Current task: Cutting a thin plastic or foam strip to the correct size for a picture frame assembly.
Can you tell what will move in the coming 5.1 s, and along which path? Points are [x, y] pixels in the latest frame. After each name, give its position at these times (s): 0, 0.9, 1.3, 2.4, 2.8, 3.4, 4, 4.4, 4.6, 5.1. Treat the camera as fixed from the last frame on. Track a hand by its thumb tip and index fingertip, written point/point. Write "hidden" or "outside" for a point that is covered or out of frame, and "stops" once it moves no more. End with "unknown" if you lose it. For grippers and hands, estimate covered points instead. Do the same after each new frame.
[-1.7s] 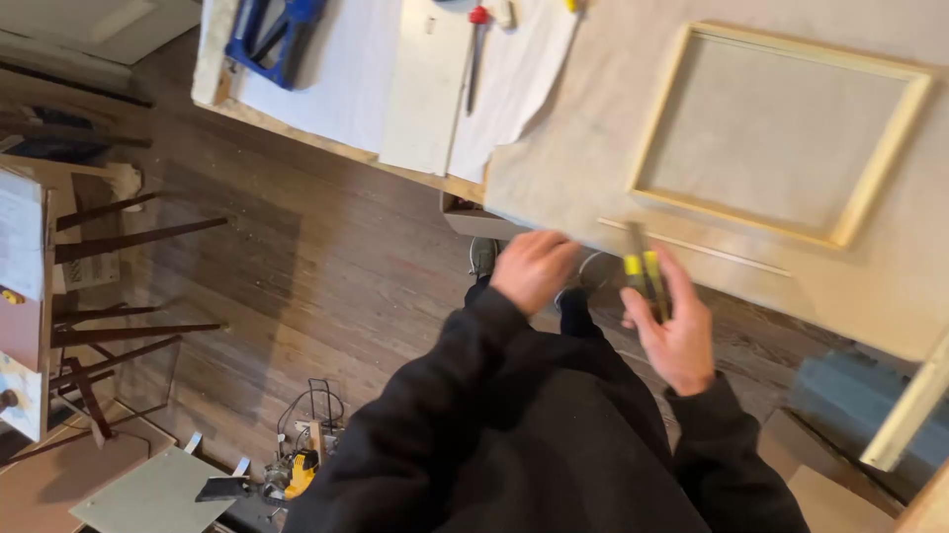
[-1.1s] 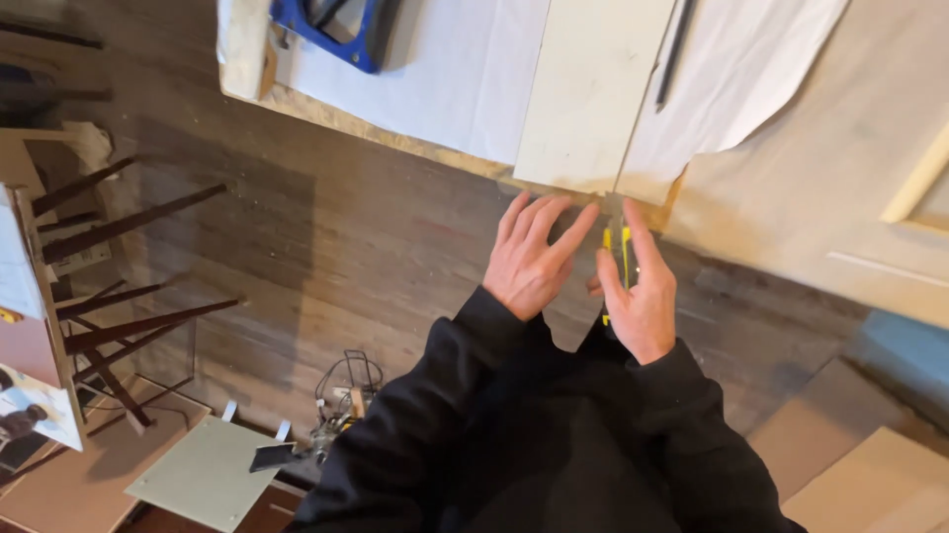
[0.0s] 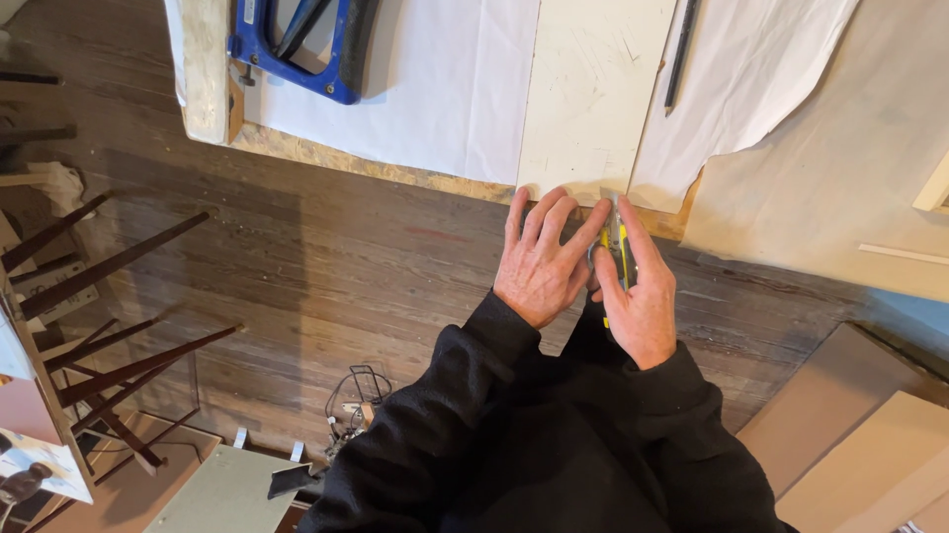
yellow and black utility knife: [617, 256] [616, 257] [617, 258] [836, 345] [912, 319] [920, 307] stops
left hand: [579, 243]/[609, 200] [572, 240]/[599, 188] [567, 242]/[596, 193] [718, 319]/[744, 286] [834, 322]/[878, 274] [840, 299]/[886, 254] [844, 295]/[891, 246] stops
right hand: [597, 250]/[617, 199] [599, 250]/[616, 198] [598, 253]/[614, 201] [820, 339]/[856, 289] [885, 310]/[920, 266] [892, 305]/[922, 260] stops

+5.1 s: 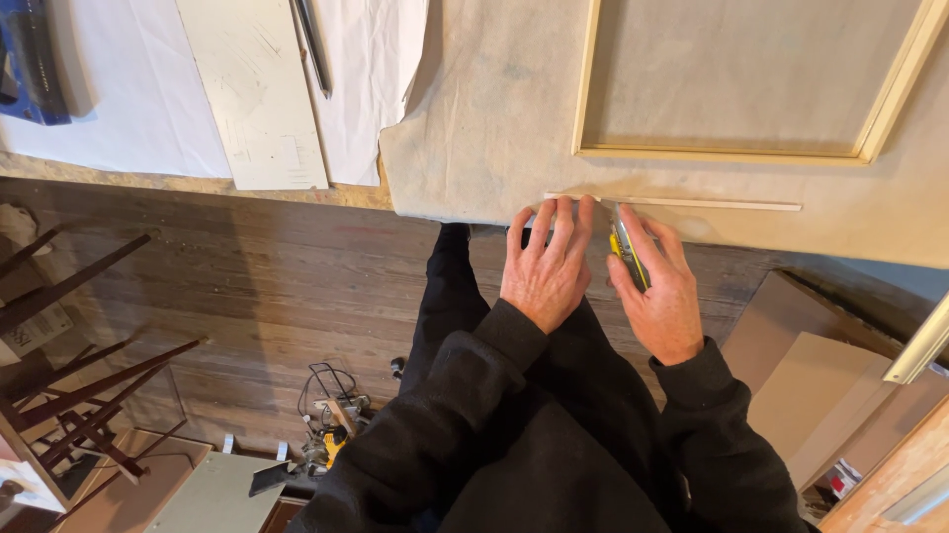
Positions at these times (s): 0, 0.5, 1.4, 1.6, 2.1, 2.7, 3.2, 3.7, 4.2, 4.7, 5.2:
yellow and black utility knife: [627, 256] [630, 258] [498, 281] [391, 269] [348, 245] [351, 241] [348, 241] [347, 238] [350, 240] [402, 261] [747, 327]
left hand: [576, 247]/[590, 195] [575, 245]/[592, 195] [462, 287]/[459, 250] [353, 270]/[331, 229] [339, 239]/[322, 192] [342, 237]/[318, 188] [340, 240]/[312, 187] [323, 233]/[304, 183] [312, 234]/[303, 191] [331, 248]/[300, 204] [652, 316]/[679, 269]
right hand: [609, 258]/[621, 208] [613, 257]/[621, 209] [479, 281]/[494, 227] [376, 268]/[372, 219] [337, 241]/[328, 194] [340, 237]/[331, 190] [336, 238]/[327, 190] [335, 237]/[326, 187] [341, 244]/[328, 194] [394, 263]/[383, 203] [726, 317]/[764, 277]

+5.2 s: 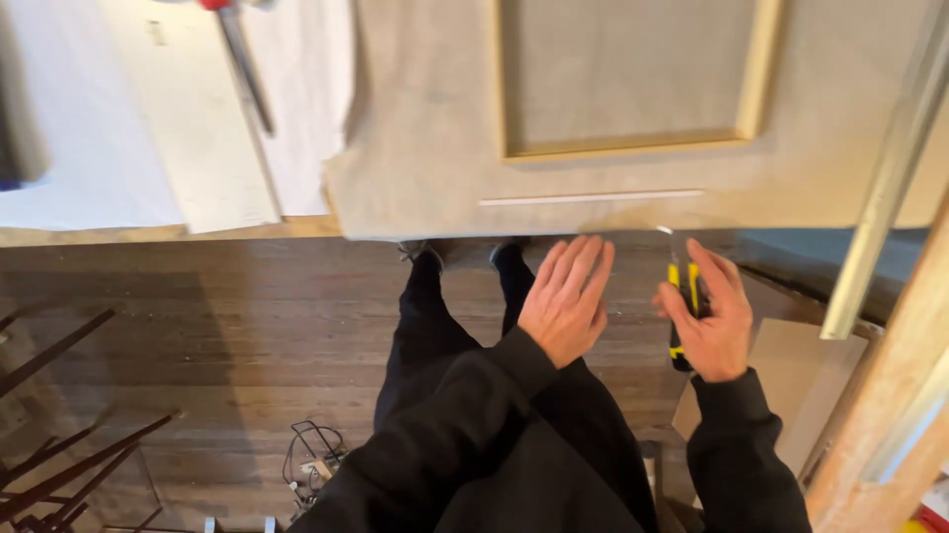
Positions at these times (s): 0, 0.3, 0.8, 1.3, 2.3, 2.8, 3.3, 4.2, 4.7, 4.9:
yellow and black utility knife: [684, 293] [702, 262] [704, 247] [701, 243] [701, 242] [702, 244] [700, 244] [695, 275] [344, 272] [291, 260]
left hand: [598, 294]/[610, 244] [635, 263]/[649, 207] [645, 245]/[660, 194] [649, 244]/[667, 191] [649, 248]/[662, 188] [652, 242]/[663, 185] [654, 235]/[663, 184] [627, 257]/[641, 208] [303, 280]/[269, 245] [272, 261]/[253, 224]
right hand: [665, 286]/[691, 244] [676, 253]/[705, 207] [676, 243]/[696, 197] [673, 242]/[692, 196] [675, 239]/[690, 193] [674, 239]/[691, 191] [672, 239]/[689, 192] [668, 268]/[705, 220] [331, 271]/[318, 227] [282, 264]/[263, 216]

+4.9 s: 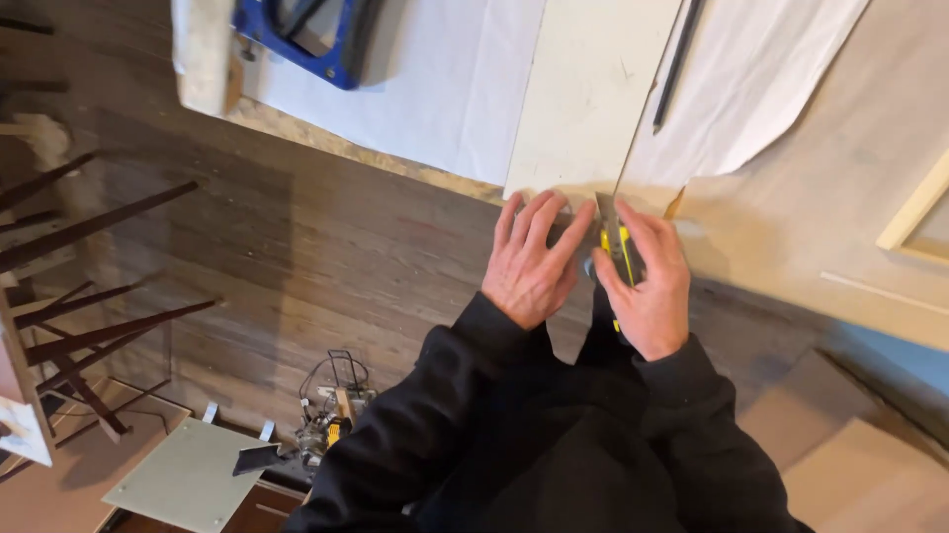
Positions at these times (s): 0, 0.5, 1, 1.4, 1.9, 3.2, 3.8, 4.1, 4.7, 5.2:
yellow and black utility knife: [618, 255] [605, 246] [605, 247] [602, 246] [605, 245] outside outside stops
left hand: [573, 244]/[592, 204] [572, 245]/[594, 192] [576, 243]/[586, 189] [569, 237]/[581, 182] [573, 246]/[579, 188] [890, 366]/[946, 322] [904, 363]/outside [919, 361]/outside [911, 361]/outside [911, 360]/outside
right hand: [592, 252]/[614, 201] [578, 244]/[601, 193] [578, 243]/[598, 195] [576, 240]/[594, 194] [580, 244]/[592, 193] outside outside stops

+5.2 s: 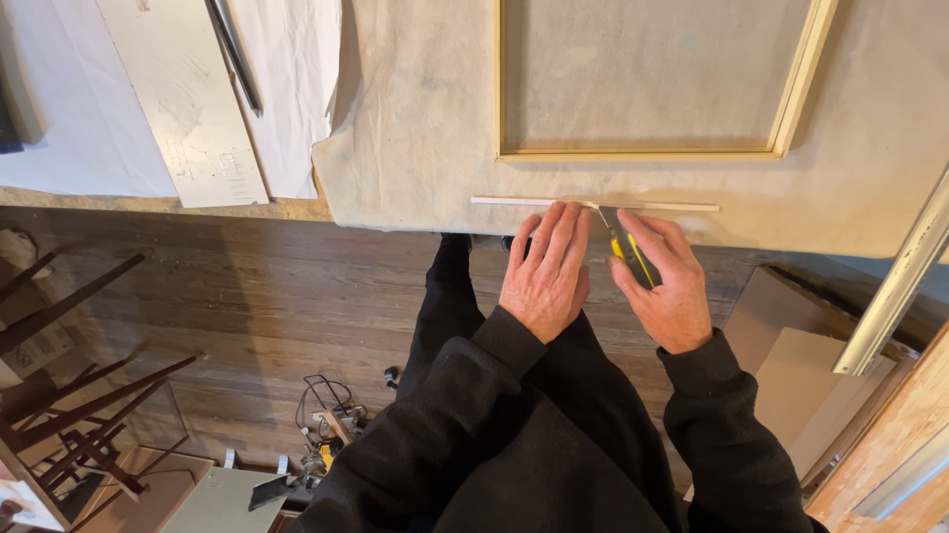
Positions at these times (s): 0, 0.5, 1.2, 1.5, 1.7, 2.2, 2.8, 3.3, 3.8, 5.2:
yellow and black utility knife: [633, 258] [632, 258] [631, 259] [628, 261] [669, 255] [889, 149] [891, 170] stops
left hand: [581, 263]/[589, 208] [581, 259]/[589, 204] [576, 249]/[590, 203] [566, 246]/[591, 203] [561, 243]/[589, 202] [575, 263]/[589, 214] [567, 256]/[591, 212] [570, 262]/[594, 216] [565, 260]/[585, 221] [567, 272]/[586, 227]
right hand: [608, 255]/[618, 210] [610, 255]/[620, 209] [608, 256]/[616, 207] [610, 259]/[613, 208] [648, 249]/[668, 203] [897, 125]/outside [666, 209]/[664, 206] [672, 207]/[674, 201] [603, 203]/[608, 195] [527, 190]/[533, 185]

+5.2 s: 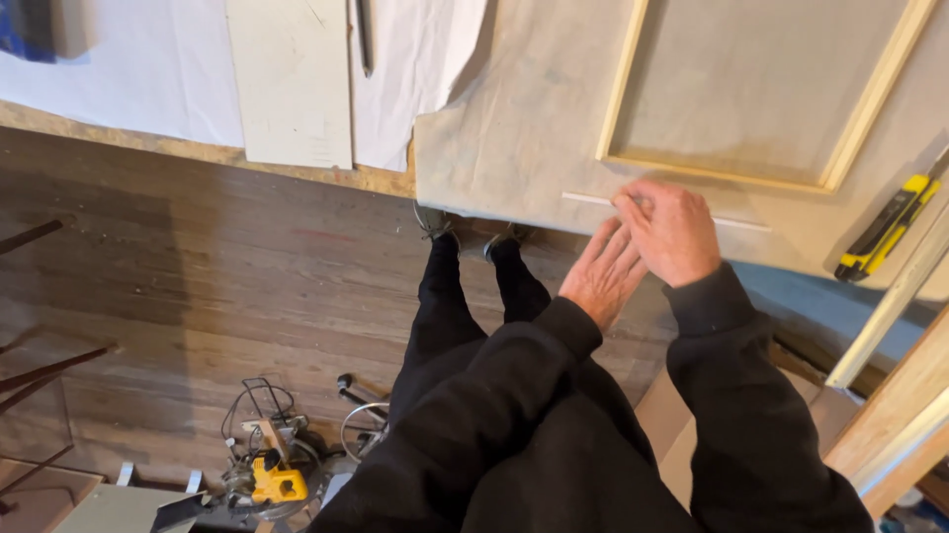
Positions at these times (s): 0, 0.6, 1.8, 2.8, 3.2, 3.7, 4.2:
thin white strip: [666, 212] [666, 212] [371, 414] [171, 474] outside outside outside
left hand: [623, 285]/[652, 244] [636, 280]/[657, 235] [363, 441]/[354, 432] [188, 500]/[171, 486] [258, 528]/[233, 500] [203, 517]/[181, 481] [110, 519]/[90, 498]
right hand: [619, 201]/[618, 197] [653, 213]/[654, 205] [387, 428]/[388, 410] [276, 485]/[270, 473] outside outside outside

